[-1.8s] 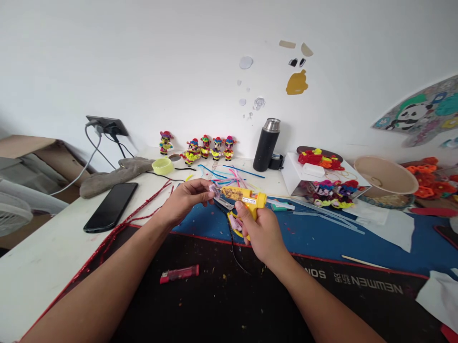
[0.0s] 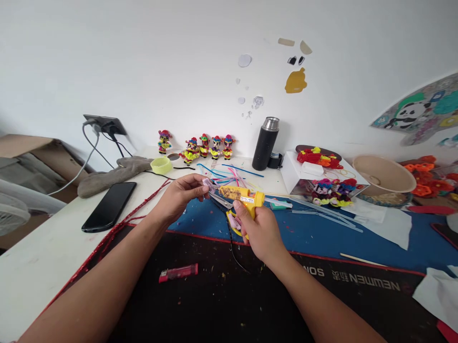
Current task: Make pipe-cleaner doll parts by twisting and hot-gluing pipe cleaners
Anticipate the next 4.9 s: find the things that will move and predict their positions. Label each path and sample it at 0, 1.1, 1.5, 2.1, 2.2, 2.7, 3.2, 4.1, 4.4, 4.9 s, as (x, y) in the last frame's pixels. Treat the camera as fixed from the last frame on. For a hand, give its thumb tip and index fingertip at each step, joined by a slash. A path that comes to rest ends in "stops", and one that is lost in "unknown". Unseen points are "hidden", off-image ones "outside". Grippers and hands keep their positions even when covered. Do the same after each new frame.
yellow hot glue gun: (243, 200) (242, 201) (242, 200) (241, 200) (241, 200) (242, 200) (242, 201) (238, 203) (227, 214) (216, 226)
pale pink pipe-cleaner doll head: (207, 183) (208, 184) (207, 183) (205, 182) (204, 182) (206, 183) (205, 183) (200, 176) (196, 174) (200, 176)
left hand: (211, 188)/(209, 184) (212, 190)/(210, 187) (211, 189)/(210, 185) (209, 186)/(208, 182) (208, 186)/(208, 181) (211, 189)/(209, 185) (210, 188)/(209, 184) (205, 181)/(202, 178) (202, 178)/(199, 175) (204, 180)/(202, 178)
right hand: (234, 199)/(241, 228) (233, 200)/(241, 229) (233, 201)/(241, 230) (233, 201)/(241, 229) (233, 201)/(241, 228) (234, 200)/(241, 228) (234, 200)/(242, 228) (229, 205)/(239, 227) (220, 220)/(227, 221) (210, 236)/(224, 232)

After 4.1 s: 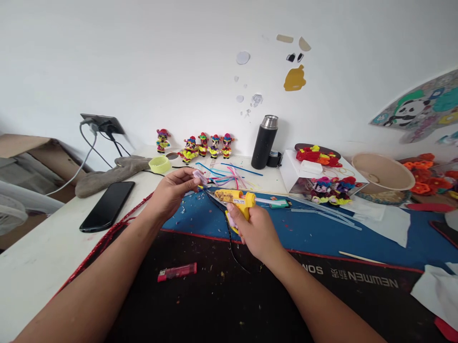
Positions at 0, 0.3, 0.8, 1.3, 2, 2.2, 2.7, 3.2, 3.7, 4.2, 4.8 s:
yellow hot glue gun: (237, 202) (226, 213) (215, 225) (213, 229) (203, 250) stops
pale pink pipe-cleaner doll head: (198, 175) (195, 173) (199, 175) (200, 176) (200, 177) (203, 178) (209, 185) (212, 187) stops
left hand: (203, 180)/(201, 177) (200, 176)/(197, 174) (202, 179)/(201, 177) (204, 181)/(202, 179) (205, 181)/(203, 180) (206, 183)/(205, 180) (213, 190)/(210, 187) (216, 192)/(212, 190) stops
right hand: (228, 203)/(238, 225) (219, 219)/(227, 220) (210, 235)/(223, 231) (207, 239)/(219, 231) (221, 221)/(219, 224) (233, 211)/(232, 216) (233, 216)/(233, 219) (230, 221)/(230, 222) (227, 223)/(228, 226) (226, 227)/(226, 227) (231, 222)/(231, 225)

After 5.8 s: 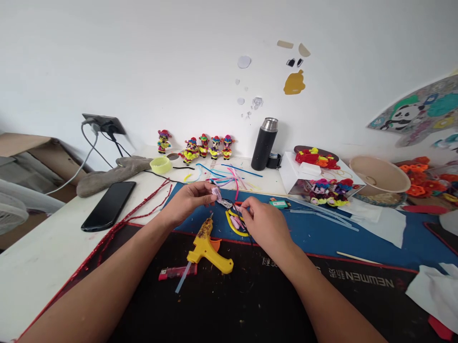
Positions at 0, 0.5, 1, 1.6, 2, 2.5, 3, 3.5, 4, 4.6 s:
pale pink pipe-cleaner doll head: (216, 192) (217, 195) (224, 201) (225, 201) (225, 201) (226, 202) (223, 200) (224, 201) (224, 203) (227, 206)
left hand: (219, 198)/(216, 196) (221, 200)/(218, 198) (230, 207)/(228, 202) (231, 208)/(228, 204) (231, 208)/(228, 203) (233, 213)/(233, 202) (230, 201)/(230, 200) (230, 202)/(231, 201) (231, 205)/(230, 206) (231, 202)/(225, 203)
right hand: (242, 209)/(243, 210) (240, 200)/(241, 206) (233, 199)/(236, 206) (231, 201)/(234, 209) (231, 201)/(235, 209) (230, 200)/(236, 208) (236, 196)/(237, 202) (229, 204)/(230, 206) (230, 205)/(232, 214) (228, 206)/(228, 211)

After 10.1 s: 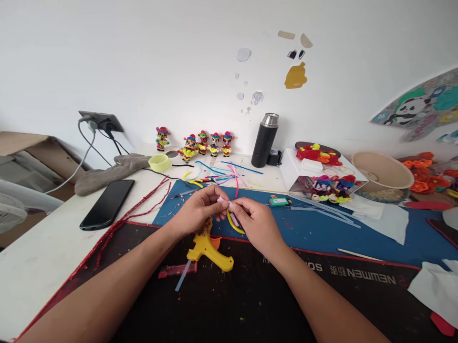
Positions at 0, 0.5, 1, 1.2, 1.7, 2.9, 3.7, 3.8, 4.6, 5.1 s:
pale pink pipe-cleaner doll head: (225, 201) (225, 201) (225, 201) (227, 202) (228, 203) (224, 199) (224, 202) (224, 202) (215, 188) (216, 191)
small pale pink pipe-cleaner coil: hidden hidden hidden (229, 204) (229, 205) (227, 202) (226, 206) (226, 206) (217, 192) (217, 198)
left hand: (233, 203)/(227, 204) (231, 200)/(227, 202) (231, 200)/(227, 203) (229, 197)/(226, 203) (230, 199)/(227, 202) (232, 200)/(228, 203) (232, 206)/(230, 207) (232, 206)/(230, 207) (223, 189)/(221, 194) (222, 190)/(225, 193)
right hand: (230, 203)/(228, 216) (229, 203)/(226, 212) (230, 203)/(227, 213) (230, 204)/(226, 212) (229, 204)/(226, 214) (228, 207)/(226, 212) (227, 211)/(228, 216) (227, 211)/(229, 216) (228, 207)/(226, 208) (232, 201)/(229, 203)

